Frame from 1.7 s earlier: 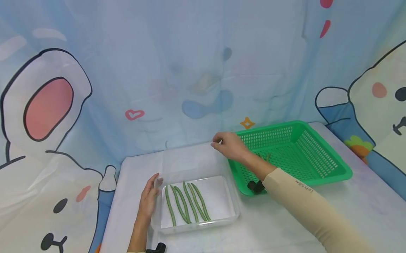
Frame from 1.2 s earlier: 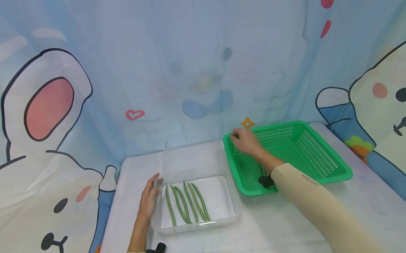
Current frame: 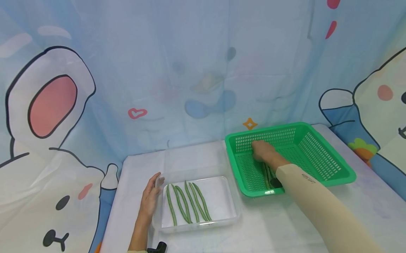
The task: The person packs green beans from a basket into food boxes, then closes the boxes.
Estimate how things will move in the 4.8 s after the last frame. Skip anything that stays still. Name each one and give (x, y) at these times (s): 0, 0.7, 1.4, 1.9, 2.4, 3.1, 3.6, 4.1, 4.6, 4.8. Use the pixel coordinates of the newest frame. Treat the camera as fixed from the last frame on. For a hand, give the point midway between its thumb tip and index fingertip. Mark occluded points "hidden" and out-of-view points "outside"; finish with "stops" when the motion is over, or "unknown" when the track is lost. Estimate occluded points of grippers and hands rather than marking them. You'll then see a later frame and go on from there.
green bean: (265, 172) (265, 172) (265, 172) (264, 171) (260, 165) (248, 153) (238, 154) (220, 162) (210, 177) (205, 186)
right hand: (264, 151) (266, 150) (266, 150) (262, 151) (258, 144) (244, 129) (232, 127) (216, 138) (207, 154) (204, 162)

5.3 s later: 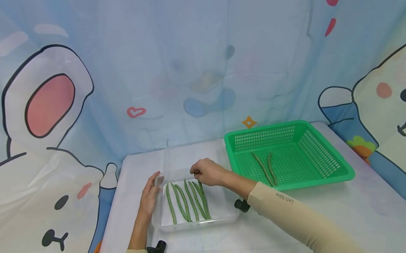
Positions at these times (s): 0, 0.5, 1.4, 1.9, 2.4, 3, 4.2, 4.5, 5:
right hand: (204, 173) (208, 178) (208, 177) (210, 165) (220, 149) (244, 141) (267, 154) (266, 153) (262, 148)

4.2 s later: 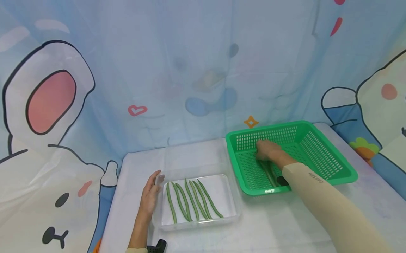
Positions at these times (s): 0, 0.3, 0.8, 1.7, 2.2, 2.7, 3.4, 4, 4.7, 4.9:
green bean: (266, 169) (266, 169) (262, 164) (243, 151) (231, 157) (218, 167) (216, 189) (220, 195) (220, 196) (214, 197)
right hand: (269, 154) (268, 153) (264, 148) (241, 130) (228, 133) (219, 145) (218, 165) (219, 175) stops

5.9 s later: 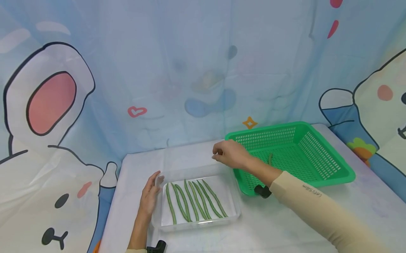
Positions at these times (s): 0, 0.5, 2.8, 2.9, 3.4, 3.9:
green bean: (270, 160) (270, 160) (274, 168) (274, 168) (270, 162) (264, 157)
right hand: (224, 156) (241, 146) (274, 154) (274, 153) (266, 147) (256, 141)

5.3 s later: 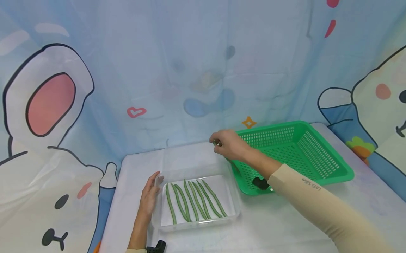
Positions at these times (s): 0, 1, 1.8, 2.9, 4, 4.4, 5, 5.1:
green bean: (229, 160) (223, 185) (224, 196) (221, 198) stops
left hand: (171, 178) (171, 177) (171, 177) (171, 177) (168, 165) (170, 149) (176, 150) (177, 152)
right hand: (223, 145) (218, 166) (223, 178) (222, 184) (223, 148) (227, 141) (231, 150) (231, 151)

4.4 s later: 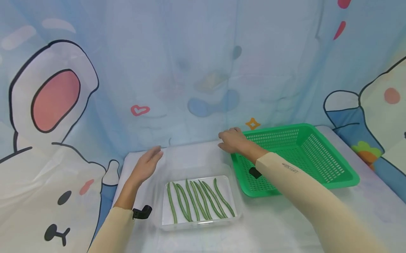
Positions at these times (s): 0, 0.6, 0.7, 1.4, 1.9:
left hand: (173, 148) (179, 149) (180, 152) (181, 155) unknown
right hand: (230, 141) (233, 150) (234, 152) (231, 154) unknown

